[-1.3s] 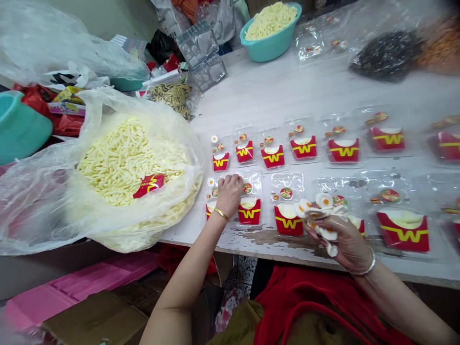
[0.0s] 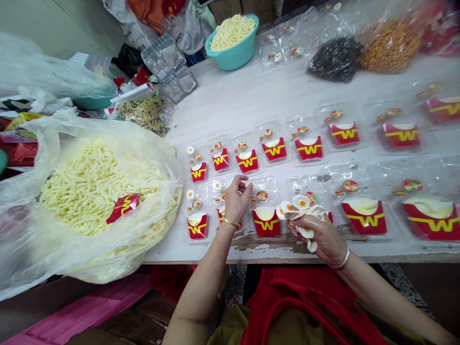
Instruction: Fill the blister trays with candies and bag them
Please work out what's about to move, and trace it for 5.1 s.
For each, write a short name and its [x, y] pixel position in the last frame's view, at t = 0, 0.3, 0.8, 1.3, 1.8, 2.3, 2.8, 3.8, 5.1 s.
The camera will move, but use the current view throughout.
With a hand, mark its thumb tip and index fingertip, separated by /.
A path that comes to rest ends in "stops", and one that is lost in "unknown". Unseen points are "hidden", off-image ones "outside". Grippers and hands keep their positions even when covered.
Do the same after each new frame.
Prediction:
handful of fried-egg gummies: [302, 217] [306, 215] [314, 214] [369, 216] [377, 213] [424, 209] [430, 207] outside outside
fried-egg gummy: [243, 184] [249, 184] [256, 180] stops
fried-egg gummy: hidden hidden hidden hidden [335, 203] [328, 167] [423, 152] stops
left hand: [251, 185]/[248, 180] [254, 184]/[251, 187] [286, 200]/[286, 199] [297, 181]/[297, 176] [345, 195]/[336, 194] [341, 162]/[342, 161] [431, 182]/[412, 181] outside outside
right hand: [292, 219]/[302, 232] [296, 217]/[301, 224] [305, 217]/[311, 226] [353, 218]/[355, 217] [360, 216]/[364, 218] [403, 208]/[405, 208] [407, 205]/[409, 199] outside outside

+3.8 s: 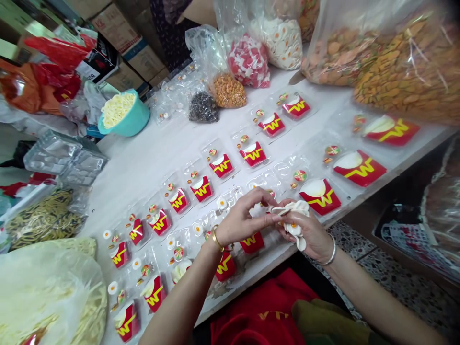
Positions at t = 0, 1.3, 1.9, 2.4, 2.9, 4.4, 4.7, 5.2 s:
handful of fried-egg gummies: [293, 218] [348, 186] [382, 163] [379, 160] [379, 154] hidden [269, 210] [287, 171]
fried-egg gummy: hidden hidden [306, 145] hidden hidden hidden [281, 171] [281, 171]
fried-egg gummy: hidden hidden hidden hidden hidden hidden [224, 191] [261, 149]
left hand: [277, 211]/[276, 205] [339, 167]/[338, 171] [316, 134]/[317, 138] [324, 142]/[323, 140] [366, 147]/[357, 148] [289, 169]/[283, 172] [230, 184]/[226, 182] [262, 146]/[258, 144]
right hand: [281, 217]/[282, 212] [336, 172]/[328, 173] [374, 149]/[364, 151] [372, 148]/[365, 150] [378, 138]/[366, 144] unknown

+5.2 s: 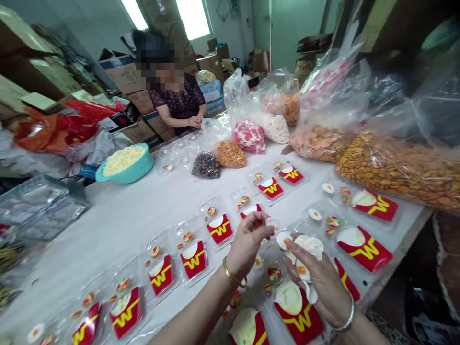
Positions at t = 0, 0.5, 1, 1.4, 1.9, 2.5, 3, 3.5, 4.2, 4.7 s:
handful of fried-egg gummies: [303, 257] [327, 220] [317, 222] [289, 238] [280, 233] [272, 235] [266, 244] [255, 259] [217, 296] [218, 289]
fried-egg gummy: [272, 225] [272, 183] [272, 162] stops
fried-egg gummy: hidden hidden hidden [246, 189] [249, 173] [252, 175] stops
fried-egg gummy: hidden hidden hidden hidden hidden [260, 220] [246, 206] [237, 197] stops
fried-egg gummy: hidden hidden hidden hidden hidden hidden hidden hidden [194, 219] [203, 208]
left hand: [274, 224]/[268, 219] [270, 161]/[271, 161] [286, 178]/[287, 174] [253, 189]/[250, 189] [250, 173]/[249, 171] [258, 215]/[256, 217] [236, 200]/[236, 202] [250, 250]/[250, 247] [195, 220]/[195, 221] [201, 208]/[200, 209]
right hand: [290, 242]/[289, 242] [317, 207]/[317, 210] [308, 208]/[306, 211] [282, 222]/[276, 220] [273, 219]/[270, 223] [267, 221]/[264, 221] [264, 228]/[254, 230] [248, 246]/[246, 262] [209, 279]/[210, 288] [212, 267]/[208, 270]

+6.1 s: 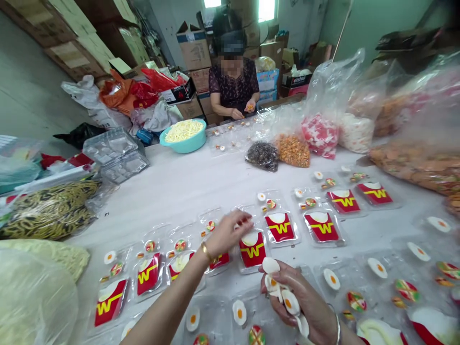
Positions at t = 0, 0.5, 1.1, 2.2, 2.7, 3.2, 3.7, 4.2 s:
handful of fried-egg gummies: [283, 292] [267, 317] [254, 312] [238, 317] [237, 321] [231, 326] [224, 337] [238, 339]
fried-egg gummy: hidden [196, 226] hidden [206, 221] stops
fried-egg gummy: hidden hidden hidden [221, 277] [200, 261] [184, 250] [172, 241] [172, 241]
fried-egg gummy: hidden hidden hidden hidden hidden hidden [157, 261] [146, 243]
left hand: [253, 227]/[253, 224] [203, 227]/[207, 225] [201, 229]/[205, 229] [217, 273]/[218, 273] [167, 248]/[175, 242] [175, 252]/[181, 244] [156, 261]/[152, 256] [146, 242]/[146, 241]
right hand: [272, 270]/[268, 277] [259, 283]/[249, 287] [242, 292]/[242, 273] [220, 293]/[226, 276] [220, 296]/[225, 291] [214, 303]/[220, 285] [203, 315]/[211, 307] [224, 307]/[225, 314]

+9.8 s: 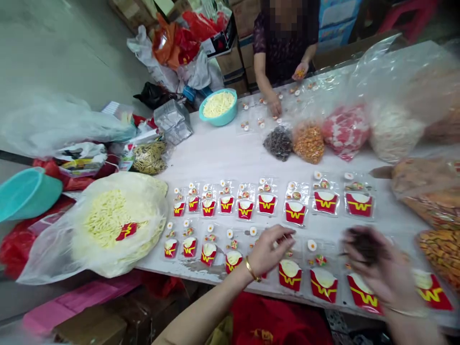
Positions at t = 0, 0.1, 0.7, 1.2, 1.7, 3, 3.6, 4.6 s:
handful of dark cola gummies: hidden [297, 238] [207, 227] [193, 215] [198, 206] [207, 198] [214, 199] [230, 200]
left hand: [295, 242]/[298, 235] [271, 226]/[275, 220] [205, 214]/[207, 216] [179, 197]/[177, 195] [183, 190]/[184, 189] [201, 191]/[202, 191] [206, 189]/[205, 187] [224, 183]/[225, 182]

